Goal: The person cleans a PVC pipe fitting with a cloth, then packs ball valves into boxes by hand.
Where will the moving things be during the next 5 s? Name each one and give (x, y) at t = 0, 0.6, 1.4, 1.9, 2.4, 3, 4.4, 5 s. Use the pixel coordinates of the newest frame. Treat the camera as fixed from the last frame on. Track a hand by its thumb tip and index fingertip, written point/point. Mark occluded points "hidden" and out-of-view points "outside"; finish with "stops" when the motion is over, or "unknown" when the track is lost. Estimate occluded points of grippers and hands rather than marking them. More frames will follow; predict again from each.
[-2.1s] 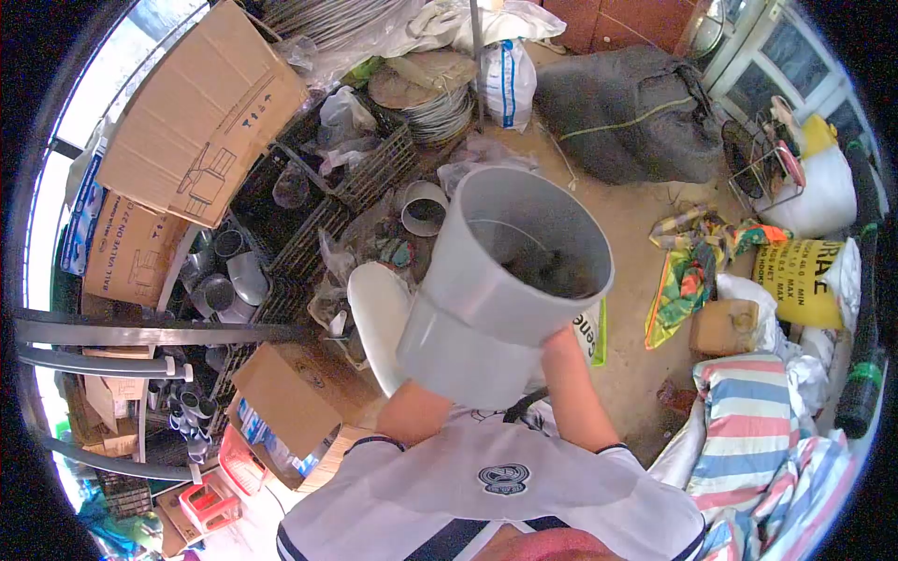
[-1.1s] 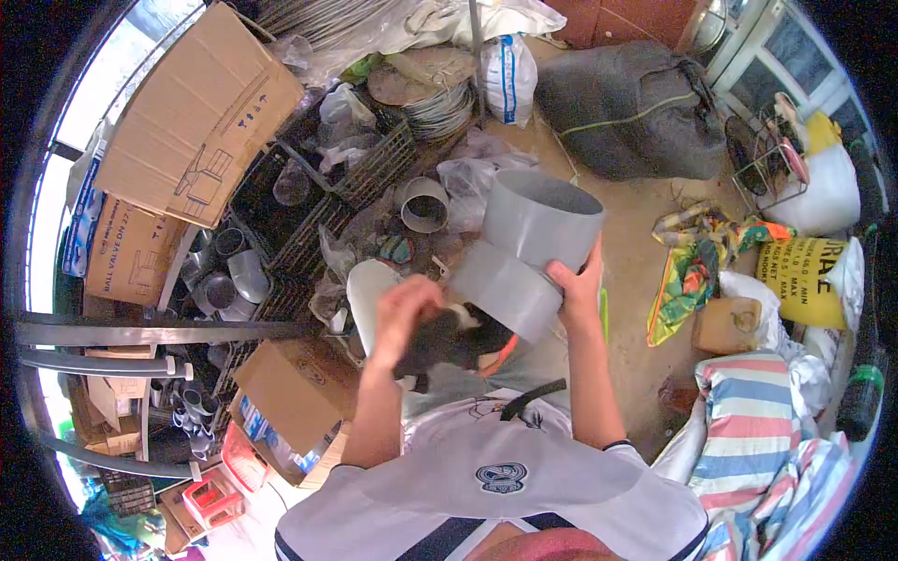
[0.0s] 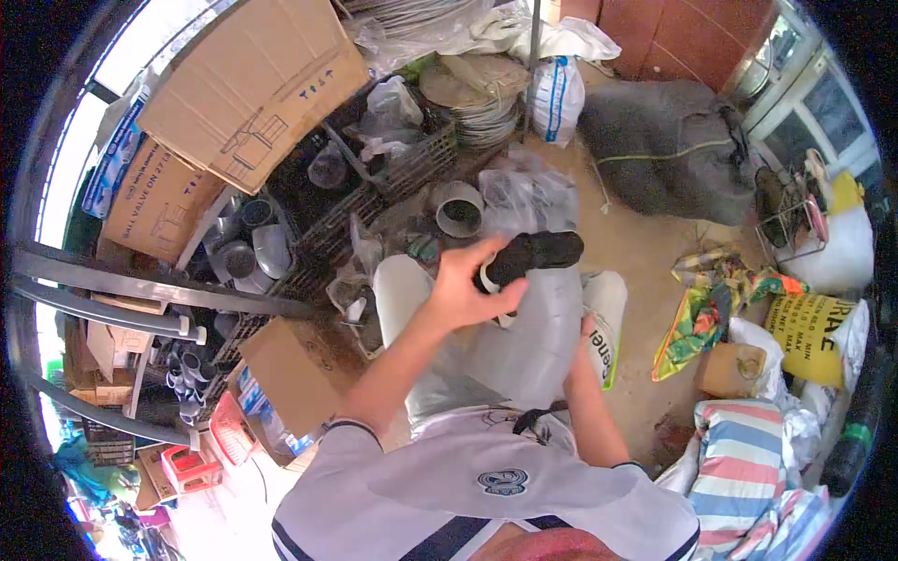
grey PVC elbow fitting: (530, 325) (514, 273) (525, 266) (523, 265) (522, 286) (535, 268) (548, 318) (509, 289)
black and white cloth: (528, 258) (567, 248) (452, 220) (464, 208) (466, 230) (488, 211) (462, 260) (532, 273)
left hand: (517, 285)/(512, 252) (581, 271)/(546, 260) (439, 231)/(424, 222) (481, 207)/(469, 218) (469, 229)/(464, 233) (518, 228)/(492, 208) (449, 270)/(439, 248) (470, 309)/(452, 278)
right hand: (582, 310)/(543, 299) (505, 324)/(571, 256) (597, 284)/(542, 266) (522, 335)/(570, 248) (570, 304)/(530, 299) (514, 335)/(578, 257) (561, 313)/(531, 300) (560, 291)/(521, 283)

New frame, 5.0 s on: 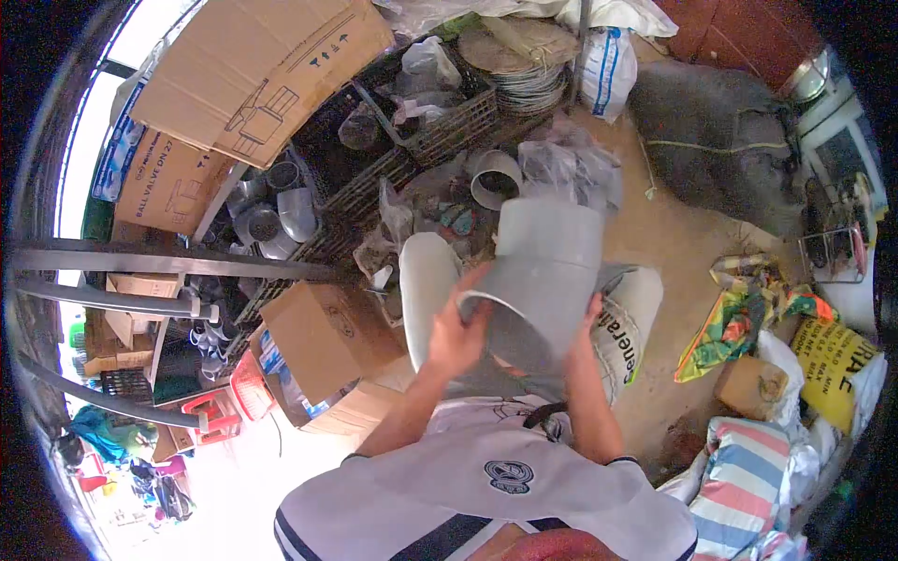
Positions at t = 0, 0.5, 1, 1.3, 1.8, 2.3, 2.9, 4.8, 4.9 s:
grey PVC elbow fitting: (539, 285) (346, 156) (359, 142) (367, 153) (377, 146) (377, 146) (377, 146) hidden hidden
grey PVC elbow fitting: (494, 180) (494, 180) (494, 180) (494, 180) (494, 180) (473, 153) (322, 138) (330, 160) (330, 160)
black and white cloth: (566, 268) (617, 283) (620, 298) (619, 300) (617, 282) (618, 292) (620, 293) (464, 280) (475, 288)
green plastic basket: (639, 342) (639, 342) (639, 342) (639, 342) (639, 342) (639, 342) (639, 342) (603, 348) (600, 350)
left hand: (493, 308)/(477, 271) (331, 179)/(323, 172) (339, 142)/(341, 147) (358, 158)/(360, 165) (432, 138)/(429, 127) (452, 148)/(452, 136) (321, 144)/(306, 142) (456, 266)/(455, 262) (469, 274)/(466, 270)
right hand: (594, 292)/(553, 274) (633, 267)/(633, 266) (650, 277)/(644, 293) (648, 281)/(645, 297) (647, 262)/(639, 285) (651, 272)/(643, 289) (653, 276)/(645, 292) (640, 352)/(642, 355) (619, 363)/(620, 372)

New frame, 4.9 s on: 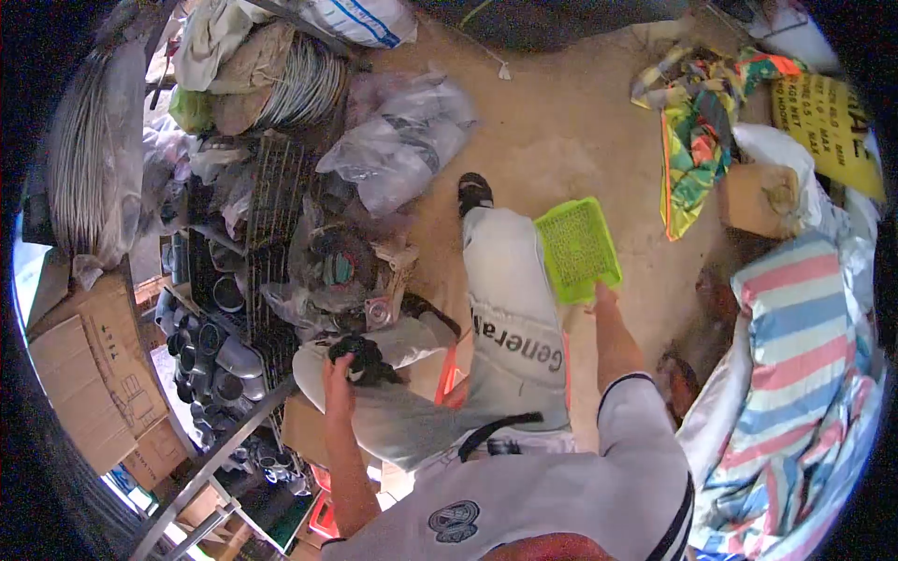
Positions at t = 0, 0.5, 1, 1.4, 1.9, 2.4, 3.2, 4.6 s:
black and white cloth: (362, 359) (406, 347) (448, 351) (424, 376) (409, 351) (346, 369) (461, 497) outside
green plastic basket: (578, 250) (577, 235) (590, 247) (599, 293) (615, 249) (640, 206) (797, 345) outside
left hand: (344, 356)/(344, 348) (395, 339)/(392, 328) (436, 344)/(437, 334) (407, 372)/(409, 354) (389, 346)/(397, 334) (290, 353)/(330, 332) (417, 468)/(435, 463) outside
right hand: (593, 271)/(603, 274) (583, 277)/(578, 280) (589, 277)/(581, 278) (583, 295)/(578, 294) (613, 281)/(610, 272) (659, 262)/(642, 257) (779, 341)/(764, 338) outside

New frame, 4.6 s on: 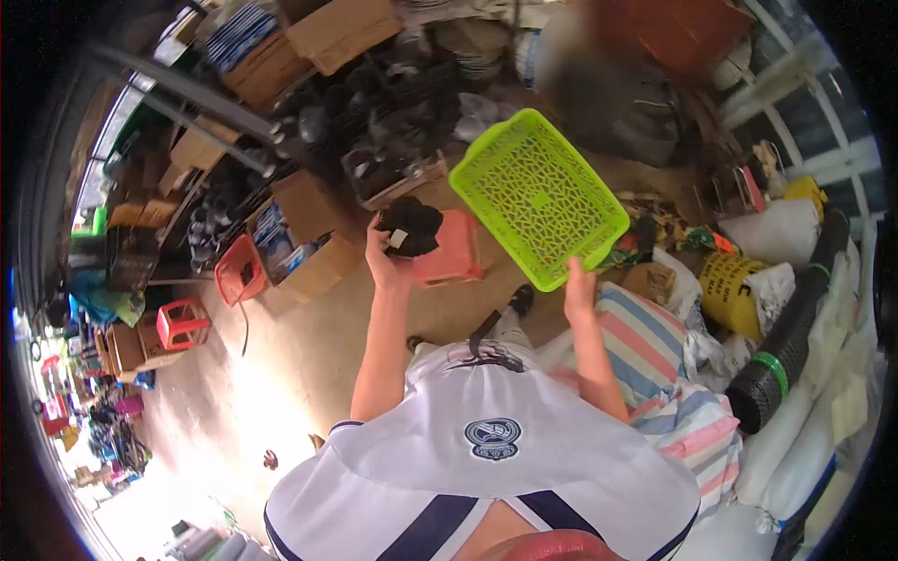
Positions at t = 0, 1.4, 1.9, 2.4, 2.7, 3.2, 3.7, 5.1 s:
black and white cloth: (410, 226) (248, 318) (259, 330) (266, 314) (247, 308) (220, 314) (249, 311) (229, 287)
green plastic basket: (539, 199) (232, 323) (242, 327) (249, 310) (233, 303) (209, 311) (235, 303) (216, 289)
red plastic stool: (446, 248) (446, 248) (446, 248) (437, 252) (392, 289) (327, 364) (325, 366) (297, 334)
left hand: (387, 230)/(390, 207) (228, 347)/(236, 344) (225, 339)/(236, 342) (233, 322)/(239, 316) (224, 322)/(229, 316) (200, 328)/(205, 324) (221, 318)/(229, 318) (209, 305)/(216, 302)
right hand: (567, 262)/(568, 250) (339, 288)/(348, 286) (385, 275)/(407, 271) (410, 268)/(435, 240) (363, 306)/(391, 281) (295, 362)/(324, 359) (312, 352)/(329, 347) (249, 325)/(258, 329)

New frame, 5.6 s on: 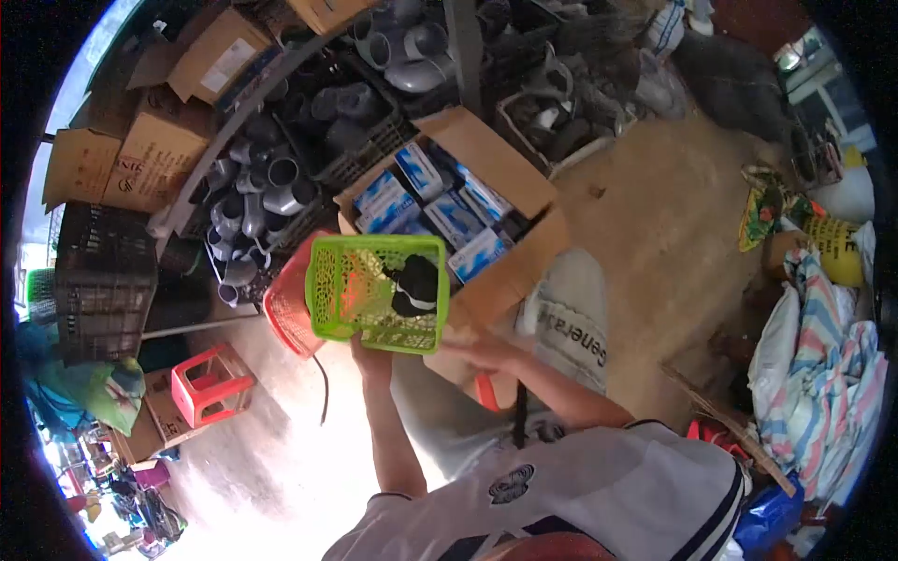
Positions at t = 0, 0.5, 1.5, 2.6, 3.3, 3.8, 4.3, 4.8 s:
black and white cloth: (414, 285) (512, 313) (501, 331) (466, 318) (398, 298) (378, 297) (321, 353) (341, 328)
green plastic basket: (377, 292) (472, 290) (462, 319) (421, 306) (360, 300) (342, 312) (295, 371) (323, 341)
red plastic stool: (487, 390) (487, 390) (487, 390) (487, 390) (501, 368) stops
left hand: (359, 329)/(367, 309) (440, 425)/(425, 435) (452, 451)/(446, 461) (419, 366)/(411, 346) (375, 349)/(369, 334) (359, 354)/(364, 333) (315, 403)/(319, 387) (336, 364)/(342, 354)
right hand: (443, 343)/(446, 317) (529, 332)/(517, 334) (521, 345)/(508, 341) (516, 357)/(491, 347) (480, 397)/(493, 403) (481, 383)/(476, 364) (500, 343)/(497, 328) (515, 194)/(517, 171)

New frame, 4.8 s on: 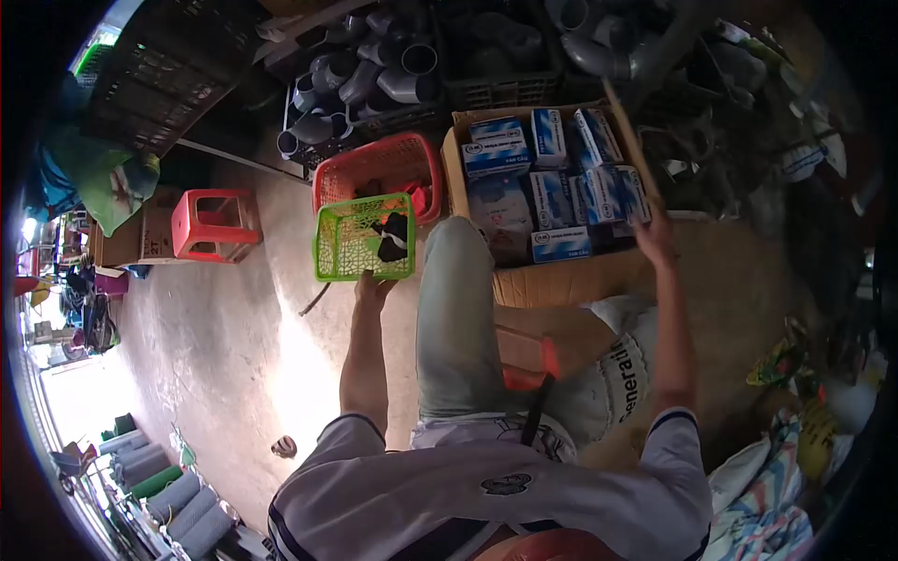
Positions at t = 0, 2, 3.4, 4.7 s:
black and white cloth: (391, 236) (601, 302) (678, 243) (667, 244)
green plastic basket: (365, 238) (364, 178) (468, 305) (468, 305)
open cardboard carton of blue valve boxes: (547, 196) (540, 181) (567, 193) (564, 190)
left hand: (367, 268)/(376, 261) (372, 207)/(375, 206) (381, 240)/(376, 227) (419, 235)/(424, 225)
right hand: (635, 215)/(646, 198) (609, 293)/(608, 290) (687, 225)/(716, 222) (701, 227)/(695, 237)

